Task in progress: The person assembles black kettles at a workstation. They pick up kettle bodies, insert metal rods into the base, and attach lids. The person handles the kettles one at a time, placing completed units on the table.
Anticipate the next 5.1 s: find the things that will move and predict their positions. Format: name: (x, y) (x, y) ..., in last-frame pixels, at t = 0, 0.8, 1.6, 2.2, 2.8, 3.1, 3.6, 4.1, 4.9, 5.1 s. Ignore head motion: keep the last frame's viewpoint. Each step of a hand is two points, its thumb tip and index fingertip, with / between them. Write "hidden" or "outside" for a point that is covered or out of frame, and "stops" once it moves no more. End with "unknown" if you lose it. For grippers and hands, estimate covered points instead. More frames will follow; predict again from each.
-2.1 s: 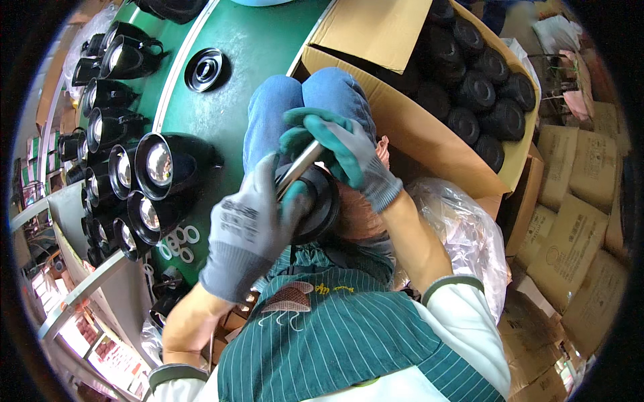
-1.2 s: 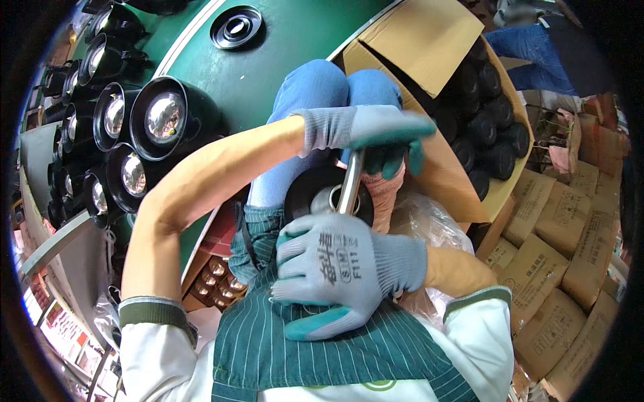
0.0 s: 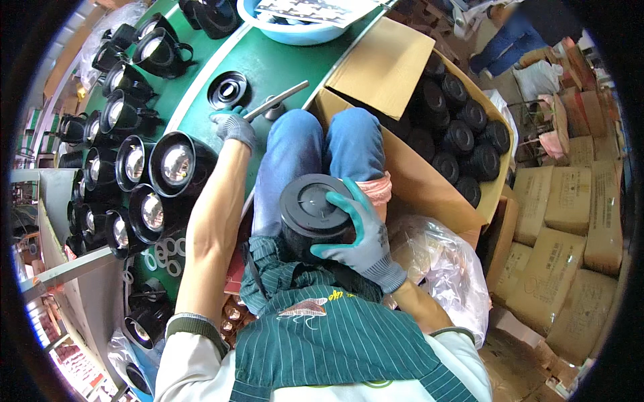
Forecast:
black kettle: (317, 216) (218, 40) (210, 17) stops
black kettle: (161, 52) (161, 52) (161, 52) (161, 57) (262, 79) (254, 197) (263, 233) (263, 216) (284, 229) (284, 231)
round black base cap: (228, 90) (228, 90) (228, 90) (228, 90) (228, 90) (228, 90) (236, 92) (256, 154) (338, 223) (336, 225)
left hand: (210, 111)/(229, 105) (216, 58)/(195, 36) (201, 14)/outside (151, 73)/(150, 62) (145, 168)/(128, 137) (241, 236)/(242, 200) (275, 238)/(267, 214) (262, 230)/(264, 209) (277, 233)/(299, 214) (272, 230)/(298, 215)
right hand: (315, 255)/(330, 195) (267, 32)/(245, 52) (229, 14)/(218, 24) (193, 39)/(198, 28) (304, 110)/(319, 58) (296, 236)/(296, 195) (234, 86)/(244, 60) (252, 168)/(247, 116) (360, 288)/(371, 241) (361, 290)/(364, 234)

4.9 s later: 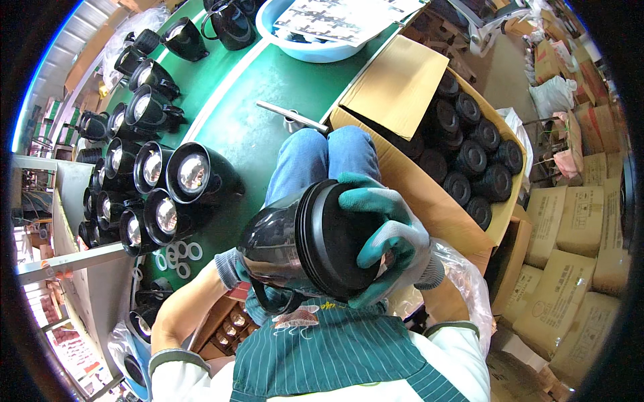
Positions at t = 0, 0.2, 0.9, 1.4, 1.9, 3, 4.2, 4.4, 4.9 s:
black kettle: (292, 241) (292, 243) (296, 229) (291, 214) (280, 202) (304, 203) (247, 80) (194, 56) (214, 44)
black kettle: (185, 39) (185, 39) (185, 39) (185, 39) (185, 39) (185, 39) (185, 39) (185, 39) (186, 25)
round black base cap: (342, 239) (340, 240) (358, 213) (362, 199) (341, 196) (376, 190) hidden hidden hidden
left hand: (285, 245)/(308, 228) (280, 241)/(307, 229) (245, 226)/(246, 206) (241, 208)/(237, 184) (243, 205)/(243, 178) (259, 233)/(263, 199) (196, 97)/(154, 30) (192, 55)/(173, 25) (182, 35)/(181, 27)
right hand: (357, 302)/(369, 258) (359, 305)/(362, 251) (372, 211)/(352, 181) (350, 208)/(344, 168) (360, 244)/(346, 147) (373, 216)/(372, 194) (307, 115)/(306, 95) (289, 147)/(293, 102) (284, 109)/(270, 100)

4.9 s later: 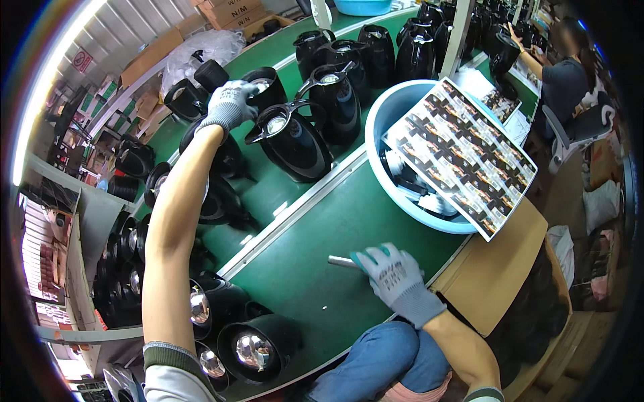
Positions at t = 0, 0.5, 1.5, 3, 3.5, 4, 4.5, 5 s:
black kettle: (264, 90) (209, 39) outside outside outside (340, 401) outside outside
left hand: (256, 102)/(256, 88) (185, 71)/(184, 54) (342, 393)/(348, 363) outside (307, 394)/(322, 383) (300, 391)/(306, 374) (294, 383)/(302, 371) (293, 391)/(297, 379)
right hand: (374, 274)/(360, 255) (355, 275)/(354, 239) outside outside outside outside outside outside

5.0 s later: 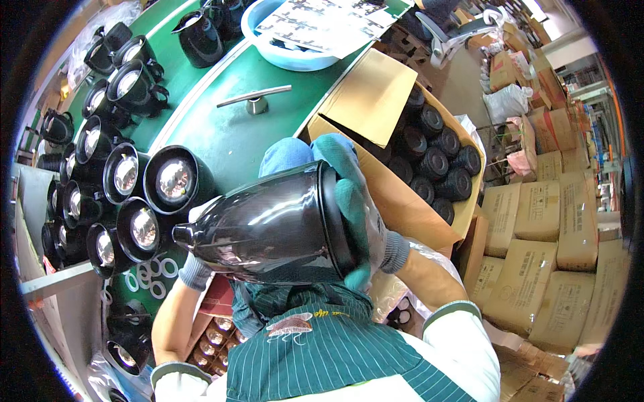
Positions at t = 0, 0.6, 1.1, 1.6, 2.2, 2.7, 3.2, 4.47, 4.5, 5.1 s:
metal T-handle wrench: (255, 98) (255, 98) (255, 98) (258, 96) (330, 202) (327, 216) (322, 216) (246, 130) (253, 129) (253, 129)
black kettle: (267, 226) (296, 213) (348, 186) (328, 217) (331, 232) (326, 237) (319, 242) (330, 190) (336, 176) (239, 46)
round black base cap: (337, 221) (383, 210) (403, 147) (328, 208) (332, 226) (326, 232) (317, 240) (373, 158) (382, 142) hidden
left hand: (219, 213)/(221, 202) (217, 199)/(229, 185) (273, 223)/(273, 189) (255, 108)/(246, 93) (309, 228)/(308, 194) (309, 198)/(304, 181) (313, 159)/(325, 151) (267, 154)/(243, 137) (269, 162)/(243, 139) (215, 57)/(209, 29)
right hand: (339, 278)/(330, 167) (366, 264)/(370, 159) (403, 155)/(375, 127) (328, 244)/(328, 167) (368, 157)/(335, 143) (360, 181)/(334, 170) (376, 288)/(361, 276) (376, 198)/(379, 155) (396, 173)/(385, 145) (282, 40)/(248, 49)

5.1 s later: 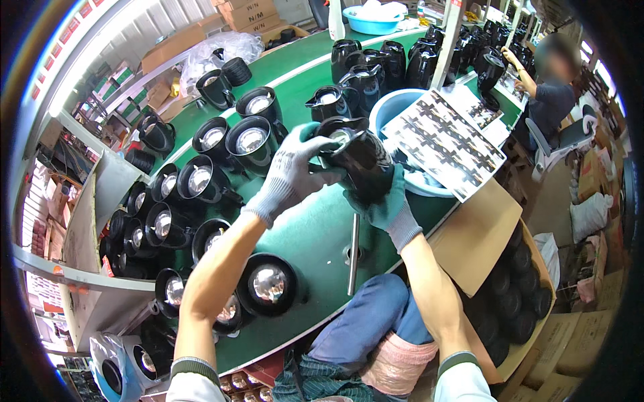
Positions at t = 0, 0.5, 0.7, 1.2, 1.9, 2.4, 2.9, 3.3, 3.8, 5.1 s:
black kettle: (359, 161) (336, 133) (331, 124) stops
black kettle: (254, 143) (254, 143) (254, 143) (258, 148) (401, 314) (317, 343) (343, 329) (361, 341) (356, 359) (349, 337)
round black base cap: hidden hidden hidden hidden hidden hidden (506, 277) (434, 361) (420, 387) (414, 354)
left hand: (333, 174)/(331, 139) (338, 141)/(327, 117) (322, 139)/(314, 110) (253, 170)/(251, 151) (333, 330)/(340, 301) (337, 328)/(345, 306) (336, 325)/(347, 305) (349, 334)/(366, 316) (338, 350)/(363, 337) (330, 337)/(331, 316)
right hand: (403, 164)/(367, 161) (348, 140)/(328, 136) (342, 130)/(323, 128) (330, 142)/(325, 142) outside/(460, 384) (476, 348)/(478, 333) (493, 282)/(520, 271) outside/(450, 345) outside/(432, 381) (415, 399)/(452, 345)

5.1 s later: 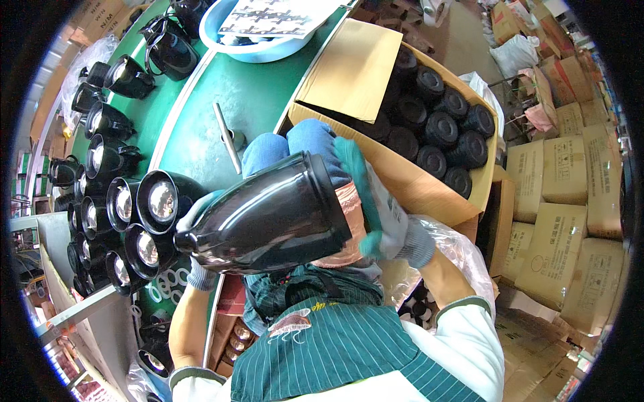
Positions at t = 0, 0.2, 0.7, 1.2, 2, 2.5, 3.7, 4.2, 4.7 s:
metal T-handle wrench: (228, 139) (228, 139) (228, 139) (228, 139) (228, 139) (242, 115) (282, 227) (288, 213) (226, 128)
black kettle: (267, 218) (266, 215) (265, 209) (262, 213) (307, 217) (299, 227) (287, 242) (270, 239) (289, 239)
round black base cap: (330, 201) (337, 192) (336, 186) (331, 191) (301, 187) (298, 218) (286, 236) (271, 235) (290, 227)
left hand: (223, 217)/(218, 198) (225, 221)/(218, 199) (225, 222)/(213, 195) (210, 220)/(213, 195) (246, 222)/(255, 202) (247, 145)/(234, 124) (256, 173)/(278, 153) (295, 143)/(310, 124) (232, 138)/(228, 143)
right hand: (337, 245)/(339, 158) (344, 202)/(328, 167) (335, 193)/(325, 152) (350, 234)/(317, 154) (322, 208)/(303, 154) (310, 259)/(310, 172) (342, 277)/(346, 266) (295, 314)/(287, 282) (300, 272)/(296, 209)

